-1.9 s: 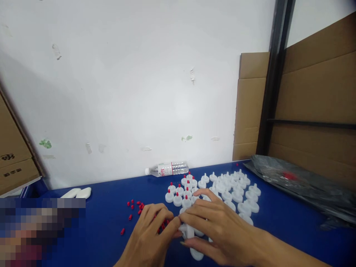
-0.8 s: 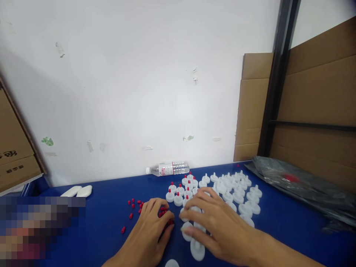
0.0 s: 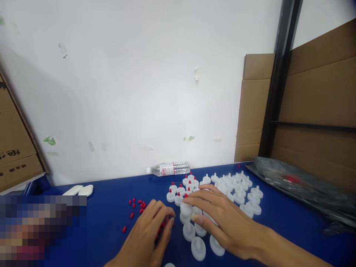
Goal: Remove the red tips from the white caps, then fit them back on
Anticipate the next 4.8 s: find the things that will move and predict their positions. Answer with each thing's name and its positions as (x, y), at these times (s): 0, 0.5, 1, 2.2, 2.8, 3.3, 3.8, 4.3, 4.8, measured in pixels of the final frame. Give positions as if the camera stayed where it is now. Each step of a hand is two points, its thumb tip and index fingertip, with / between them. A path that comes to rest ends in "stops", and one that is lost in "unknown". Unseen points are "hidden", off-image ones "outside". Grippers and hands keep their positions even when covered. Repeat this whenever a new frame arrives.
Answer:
white cap: (186, 210) (194, 243) (196, 199) (188, 206) stops
white cap: (189, 194) (189, 194) (189, 194) (189, 194) (187, 233) (189, 243) (183, 237) (191, 188) (188, 197)
red tip: (185, 210) (177, 236) hidden hidden hidden hidden hidden hidden hidden
red tip: (189, 189) (189, 189) (189, 189) (189, 189) (180, 215) (174, 234) hidden hidden hidden
left hand: (169, 221)/(176, 222) (178, 235)/(178, 246) (167, 213)/(165, 227) (172, 223)/(178, 220) (173, 227)/(178, 225) (174, 232)/(175, 238) (176, 230)/(169, 252) (167, 213)/(166, 235) (171, 224)/(177, 226)
right hand: (193, 219)/(182, 206) (185, 252)/(185, 247) (198, 198)/(189, 191) (193, 202)/(186, 193) (187, 234)/(183, 229) (189, 245)/(180, 242) (186, 247)/(181, 252) (199, 200)/(189, 193) (197, 208)/(186, 196)

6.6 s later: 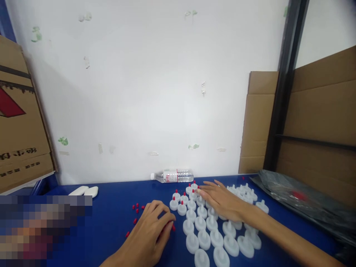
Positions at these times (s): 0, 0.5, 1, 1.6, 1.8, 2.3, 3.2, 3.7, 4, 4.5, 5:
white cap: (199, 193) (179, 203) (176, 217) (197, 179) (197, 185) hidden hidden hidden hidden hidden hidden
white cap: hidden hidden hidden (192, 186) (192, 186) (193, 185) (174, 232) (163, 245) (167, 228) (168, 229) (177, 206)
red tip: hidden hidden hidden hidden hidden hidden hidden (164, 235) (164, 228) (166, 212) (171, 210)
left hand: (170, 222)/(178, 224) (162, 209)/(165, 198) (166, 216)/(168, 223) (166, 215)/(164, 222) (175, 230)/(176, 229) (176, 234)/(180, 232) (168, 210)/(169, 223) (169, 249)/(170, 242) (173, 228)/(172, 226) (166, 224)/(173, 220) (169, 216)/(171, 208)
right hand: (200, 193)/(195, 191) (173, 217)/(175, 202) (174, 237)/(177, 221) (195, 177)/(195, 181) (199, 185)/(195, 188) (193, 179)/(196, 188) (173, 225)/(170, 219) (176, 219)/(179, 222) (176, 213)/(180, 225) (163, 229)/(167, 235) (177, 213)/(169, 204)

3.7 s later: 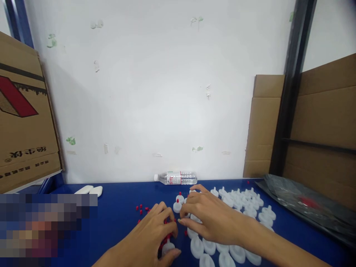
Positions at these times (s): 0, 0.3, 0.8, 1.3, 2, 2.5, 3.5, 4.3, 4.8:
white cap: (168, 249) (172, 231) (175, 231) (182, 209) (178, 217) (207, 178) hidden hidden hidden
white cap: (194, 195) (194, 195) (194, 195) (194, 195) (194, 195) (194, 195) (196, 197) (191, 196) (180, 216)
red tip: (169, 239) (170, 231) (172, 214) (177, 213) hidden hidden hidden hidden hidden
left hand: (174, 253)/(175, 245) (179, 231)/(178, 229) (173, 226)/(180, 223) (175, 218)/(177, 210) (173, 217)/(168, 234) (175, 220)/(176, 229) (164, 226)/(181, 225) (161, 216)/(176, 211) (171, 216)/(170, 231)
right hand: (182, 223)/(184, 225) (182, 216)/(186, 228) (170, 232)/(174, 238) (182, 216)/(175, 206) (180, 216)/(173, 212) (204, 177)/(203, 177) (194, 188)/(199, 199) (186, 201)/(185, 197) (184, 215)/(185, 226)

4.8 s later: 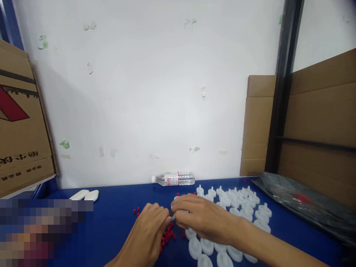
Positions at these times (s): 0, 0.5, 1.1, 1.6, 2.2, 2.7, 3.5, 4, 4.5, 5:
white cap: (176, 217) (191, 189) hidden hidden hidden hidden hidden hidden hidden hidden
white cap: hidden hidden (194, 199) (187, 187) (177, 209) (197, 195) hidden hidden hidden hidden
white cap: (186, 203) (186, 203) (186, 203) (186, 203) (186, 203) (186, 203) (186, 203) (186, 203) (184, 209) (180, 217)
red tip: (186, 196) (186, 196) (186, 196) (186, 196) (186, 196) (186, 196) (186, 196) (186, 196) (179, 205) (170, 217)
left hand: (168, 217)/(167, 232) (172, 232)/(177, 235) (171, 229)/(177, 233) (168, 218)/(171, 224) (167, 214)/(168, 229) (177, 240)/(179, 247) (173, 235)/(179, 242) (172, 233)/(179, 240) (169, 222)/(175, 226) (170, 218)/(170, 230)
right hand: (181, 216)/(182, 227) (191, 189)/(186, 190) (195, 195)/(195, 195) (189, 189)/(187, 189) (184, 201)/(173, 205) (191, 192)/(194, 193) (193, 197)/(196, 198) (192, 194)/(195, 200) unknown

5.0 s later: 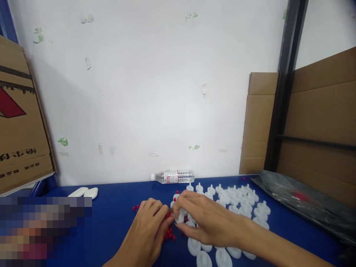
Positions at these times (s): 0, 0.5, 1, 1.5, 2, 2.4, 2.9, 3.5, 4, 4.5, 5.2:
white cap: (180, 215) (177, 212) (176, 209) (177, 214) (190, 194) (186, 199) hidden hidden hidden hidden hidden
white cap: (183, 211) (183, 211) (183, 211) (183, 211) (183, 211) (183, 211) (183, 209) (179, 222) (185, 201) (185, 205) (183, 212)
red tip: (183, 203) (183, 203) (183, 203) (183, 203) (183, 203) (183, 203) (178, 210) (171, 219) hidden hidden hidden
left hand: (170, 216)/(169, 227) (171, 204)/(164, 228) (168, 204)/(162, 227) (171, 208)/(163, 228) (167, 209)/(163, 224) (167, 217)/(171, 222) (164, 220)/(172, 219) (171, 221)/(170, 232) (169, 214)/(164, 233) (167, 221)/(170, 228) (167, 221)/(171, 226)
right hand: (183, 225)/(175, 221) (177, 215)/(183, 225) (179, 216)/(184, 226) (181, 213)/(187, 227) (188, 194)/(184, 193) (188, 196)/(184, 202) (183, 215)/(183, 215) (177, 232)/(178, 228) (188, 200)/(180, 208) (181, 202)/(180, 202) (179, 208)/(174, 204)

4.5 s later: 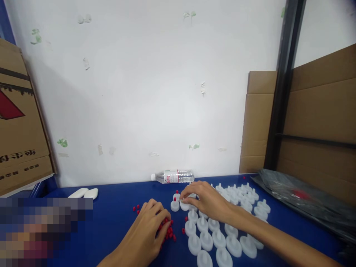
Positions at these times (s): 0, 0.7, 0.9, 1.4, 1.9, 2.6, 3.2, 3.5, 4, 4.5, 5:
white cap: (175, 205) (175, 205) (175, 206) (179, 221) (177, 208) (172, 211) stops
white cap: (177, 197) (177, 197) (177, 197) (177, 197) (177, 197) (177, 197) (185, 195) (178, 214) (171, 217) (186, 197) (179, 198)
red tip: (175, 199) (174, 199) (174, 199) (168, 220) hidden hidden hidden hidden hidden hidden hidden
red tip: (177, 191) (177, 191) (177, 191) (177, 191) (177, 191) hidden hidden (166, 212) hidden hidden hidden
left hand: (167, 220)/(171, 227) (167, 220)/(171, 226) (165, 215)/(169, 219) (170, 218)/(169, 229) (164, 201)/(156, 227) (166, 214)/(168, 222) (167, 216)/(169, 221) (167, 211)/(170, 213) (167, 213)/(166, 222) (162, 204)/(157, 222) (167, 222)/(171, 233)
right hand: (181, 201)/(180, 201) (179, 208)/(174, 204) (178, 217)/(169, 209) (174, 237)/(176, 226) (177, 214)/(175, 213) (178, 201)/(173, 195) (175, 200)/(177, 195) (173, 224)/(177, 218) (172, 222)/(177, 233) (184, 194)/(179, 191) (183, 200)/(174, 197)

